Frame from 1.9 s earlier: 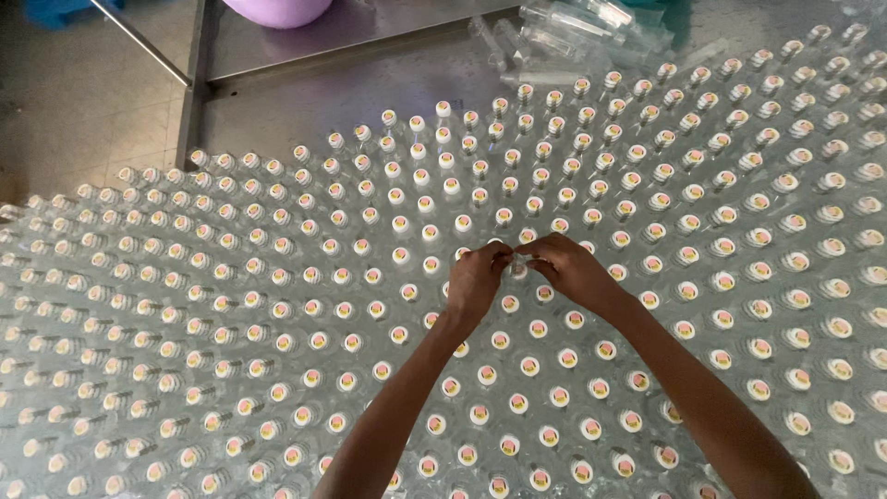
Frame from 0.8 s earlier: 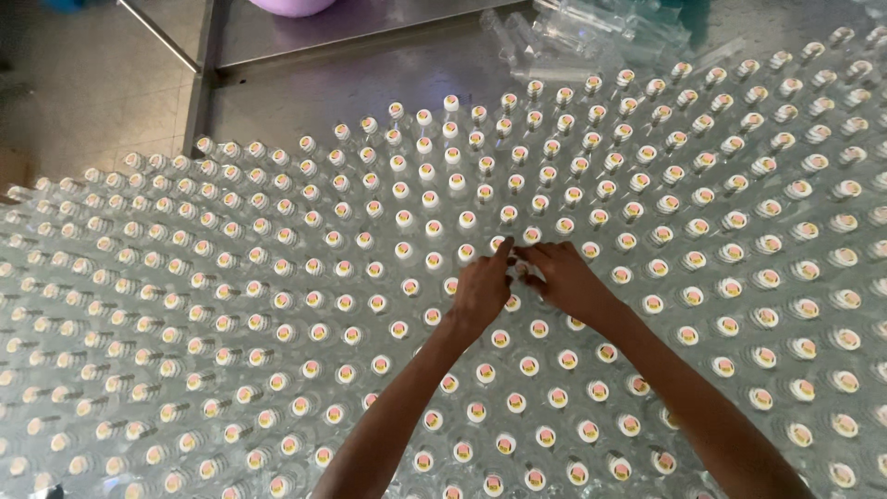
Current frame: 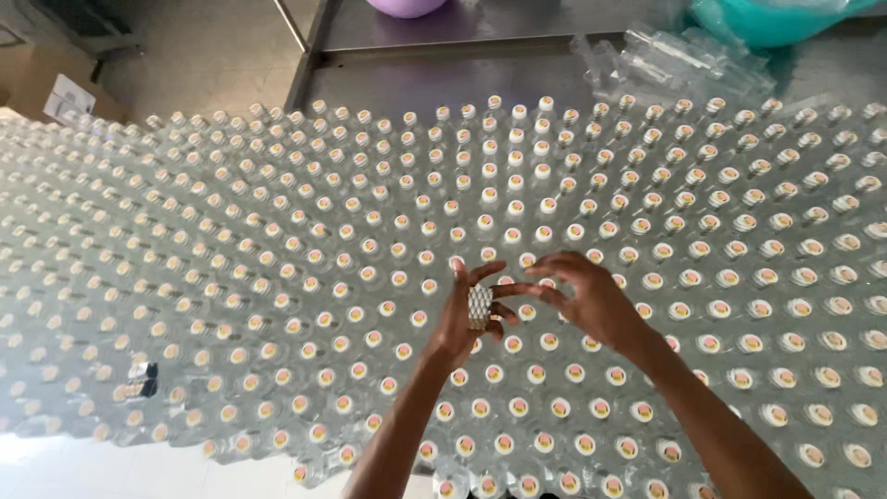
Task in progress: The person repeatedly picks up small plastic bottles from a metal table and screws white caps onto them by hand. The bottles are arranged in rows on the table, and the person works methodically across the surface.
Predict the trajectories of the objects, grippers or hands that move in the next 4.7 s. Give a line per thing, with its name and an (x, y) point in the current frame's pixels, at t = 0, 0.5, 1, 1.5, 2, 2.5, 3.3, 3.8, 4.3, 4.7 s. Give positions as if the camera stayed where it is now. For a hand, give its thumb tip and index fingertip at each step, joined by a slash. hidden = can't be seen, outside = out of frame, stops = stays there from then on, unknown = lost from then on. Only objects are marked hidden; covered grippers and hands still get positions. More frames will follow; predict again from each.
bundle of plastic cap seals: (480, 306) (433, 383) (391, 391) (462, 264) (498, 229) (493, 242) (471, 244) (450, 294) (472, 306) (518, 227)
clear plastic cap seal: hidden (435, 366) (412, 357) (495, 256) (516, 222) (513, 237) hidden hidden hidden hidden
clear plastic cap seal: hidden hidden hidden hidden hidden hidden hidden (453, 275) (501, 273) (545, 222)
left hand: (453, 261)/(505, 266) (418, 336)/(468, 344) (389, 347)/(425, 345) (492, 262)/(494, 252) (506, 230)/(512, 220) (507, 243)/(508, 233) (466, 202)/(495, 213) (437, 242)/(491, 262) (491, 269)/(515, 275) (543, 232)/(545, 217)
right hand: (530, 292)/(526, 272) (435, 383)/(435, 362) (434, 363)/(435, 353) (499, 262)/(502, 246) (523, 227)/(517, 210) (523, 248)/(514, 223) (485, 247)/(488, 222) (452, 292)/(452, 261) (514, 274)/(516, 267) (550, 228)/(552, 217)

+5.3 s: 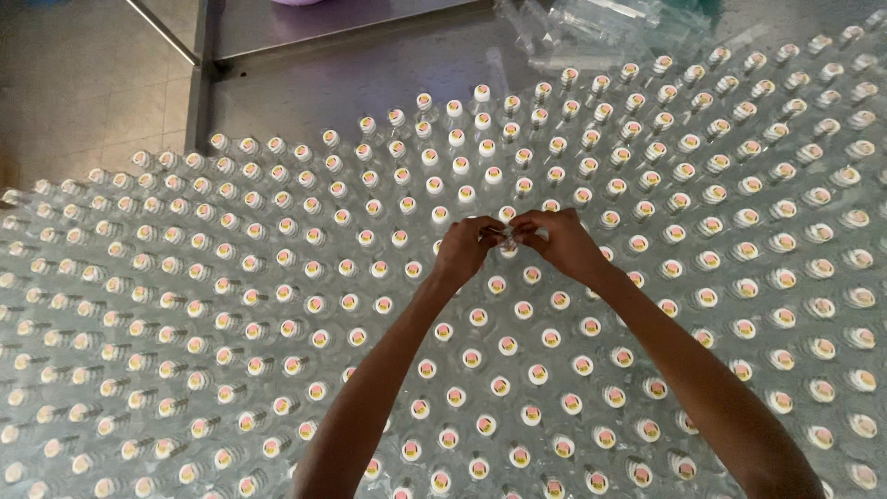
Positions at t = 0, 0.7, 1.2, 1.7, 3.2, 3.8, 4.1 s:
bundle of plastic cap seals: (485, 236) (485, 243) hidden hidden (283, 476) (399, 258) (415, 235)
clear plastic cap seal: hidden hidden hidden hidden (326, 466) (430, 256) (439, 237)
left hand: (500, 241)/(506, 231) (504, 246)/(507, 235) (499, 257)/(502, 240) (487, 245)/(489, 230) (315, 479)/(329, 447) (421, 259)/(424, 250) (430, 234)/(437, 228)
right hand: (519, 241)/(510, 227) (515, 242)/(508, 234) (522, 258)/(514, 241) (510, 256)/(505, 238) (337, 482)/(334, 457) (434, 261)/(431, 243) (441, 239)/(437, 224)

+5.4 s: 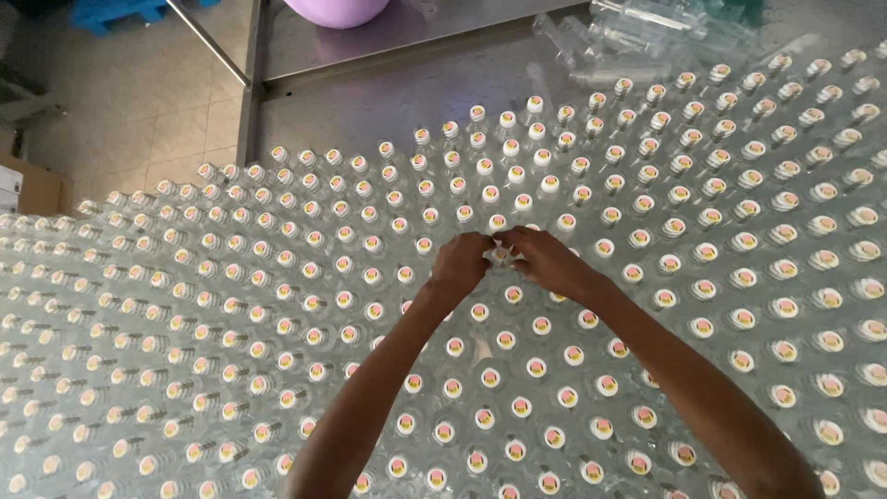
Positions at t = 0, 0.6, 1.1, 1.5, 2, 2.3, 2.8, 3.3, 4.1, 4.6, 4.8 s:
bundle of plastic cap seals: hidden (411, 318) (408, 400) (411, 442) (496, 303) (534, 228) (539, 212) hidden hidden (493, 303) (484, 308)
clear plastic cap seal: hidden hidden (391, 410) (416, 432) (541, 306) (576, 224) (567, 213) (572, 215) (532, 232) hidden hidden
left hand: (492, 262)/(496, 245) (376, 277)/(441, 274) (376, 355)/(444, 347) (409, 392)/(454, 395) (533, 307)/(530, 292) (563, 228)/(562, 216) (553, 214)/(558, 205) (554, 226)/(556, 214) (514, 219)/(516, 209) (476, 245)/(527, 248) (465, 258)/(520, 274)
right hand: (512, 265)/(498, 244) (454, 294)/(450, 273) (404, 415)/(402, 386) (443, 419)/(440, 396) (544, 310)/(545, 285) (583, 220)/(580, 209) (572, 212)/(568, 206) (576, 219)/(563, 197) (567, 229)/(553, 204) (501, 301)/(495, 276) (493, 306)/(491, 278)

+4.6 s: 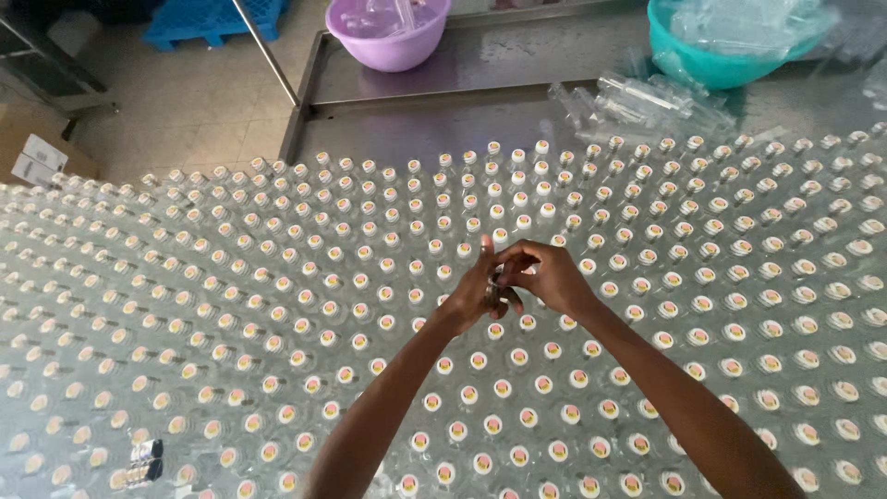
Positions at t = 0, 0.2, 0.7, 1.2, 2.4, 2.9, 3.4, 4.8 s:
bundle of plastic cap seals: (493, 288) (486, 289) (474, 270) (504, 232) hidden (492, 226) (469, 260) (477, 225)
clear plastic cap seal: (498, 273) (490, 274) (511, 260) (527, 229) (526, 245) hidden hidden hidden
clear plastic cap seal: hidden hidden hidden hidden hidden hidden (472, 239) (498, 220)
left hand: (486, 235)/(526, 249) (477, 243)/(519, 266) (506, 269)/(507, 257) (517, 236)/(522, 230) (519, 253)/(524, 239) (486, 191)/(510, 198) (468, 203)/(504, 228) (489, 225)/(493, 220)
right hand: (500, 284)/(498, 263) (494, 283)/(495, 261) (517, 261)/(518, 252) (537, 233)/(533, 224) (536, 250)/(531, 238) (504, 236)/(507, 213) (474, 253)/(476, 239) (504, 224)/(501, 214)

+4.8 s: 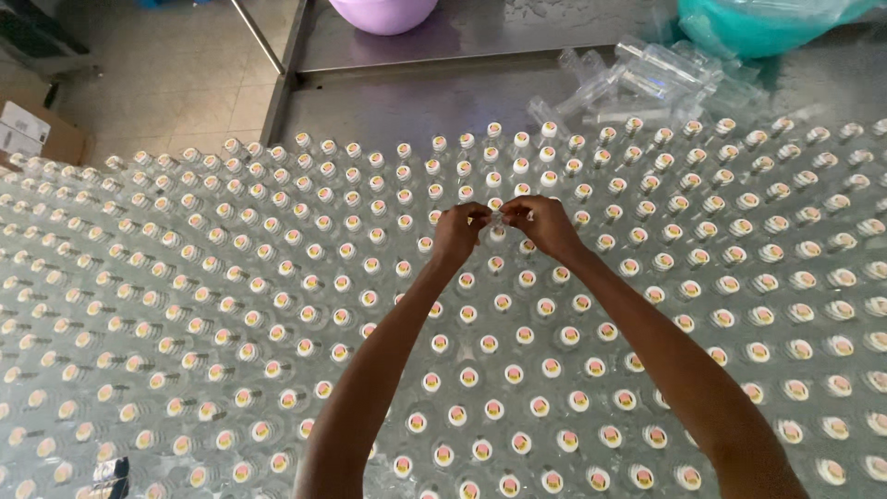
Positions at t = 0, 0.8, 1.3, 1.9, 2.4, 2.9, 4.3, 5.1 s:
bundle of plastic cap seals: (473, 222) (468, 233) (465, 242) (449, 308) (486, 232) (501, 205) hidden (513, 230)
clear plastic cap seal: hidden hidden hidden (454, 290) (524, 223) (528, 201) (523, 217) hidden
left hand: (487, 221)/(492, 216) (488, 243)/(490, 229) (450, 197)/(487, 208) (439, 245)/(493, 274) (518, 234)/(522, 217) (515, 206)/(520, 195) (517, 225)/(519, 214) (508, 175)/(544, 196)
right hand: (503, 222)/(500, 211) (507, 234)/(501, 225) (480, 239)/(480, 222) (461, 290)/(459, 278) (532, 224)/(534, 212) (537, 201)/(533, 192) (536, 219)/(534, 212) (522, 238)/(525, 203)

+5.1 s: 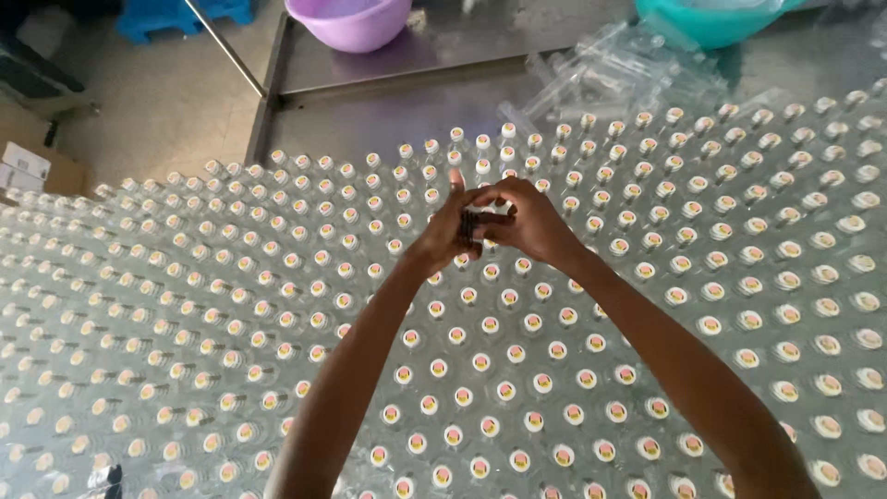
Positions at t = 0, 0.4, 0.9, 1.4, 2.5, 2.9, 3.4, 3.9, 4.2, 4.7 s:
bundle of plastic cap seals: (468, 226) (458, 308) (447, 312) (476, 200) hidden hidden hidden (470, 205) (423, 240) (390, 225)
clear plastic cap seal: hidden (462, 289) (500, 303) (510, 202) (512, 196) (513, 199) (512, 201) hidden hidden hidden
left hand: (458, 175)/(496, 193) (440, 248)/(504, 261) (481, 314)/(489, 292) (503, 199)/(504, 189) (511, 206)/(513, 190) (510, 211)/(511, 195) (505, 202)/(506, 183) (461, 136)/(505, 172) (414, 180)/(464, 185) (418, 220)/(420, 205)
right hand: (472, 231)/(472, 199) (463, 304)/(462, 278) (512, 307)/(507, 284) (518, 203)/(510, 193) (520, 197)/(515, 189) (518, 202)/(515, 193) (526, 209)/(516, 193) (472, 200)/(473, 178) (434, 230)/(428, 202) (440, 215)/(435, 200)

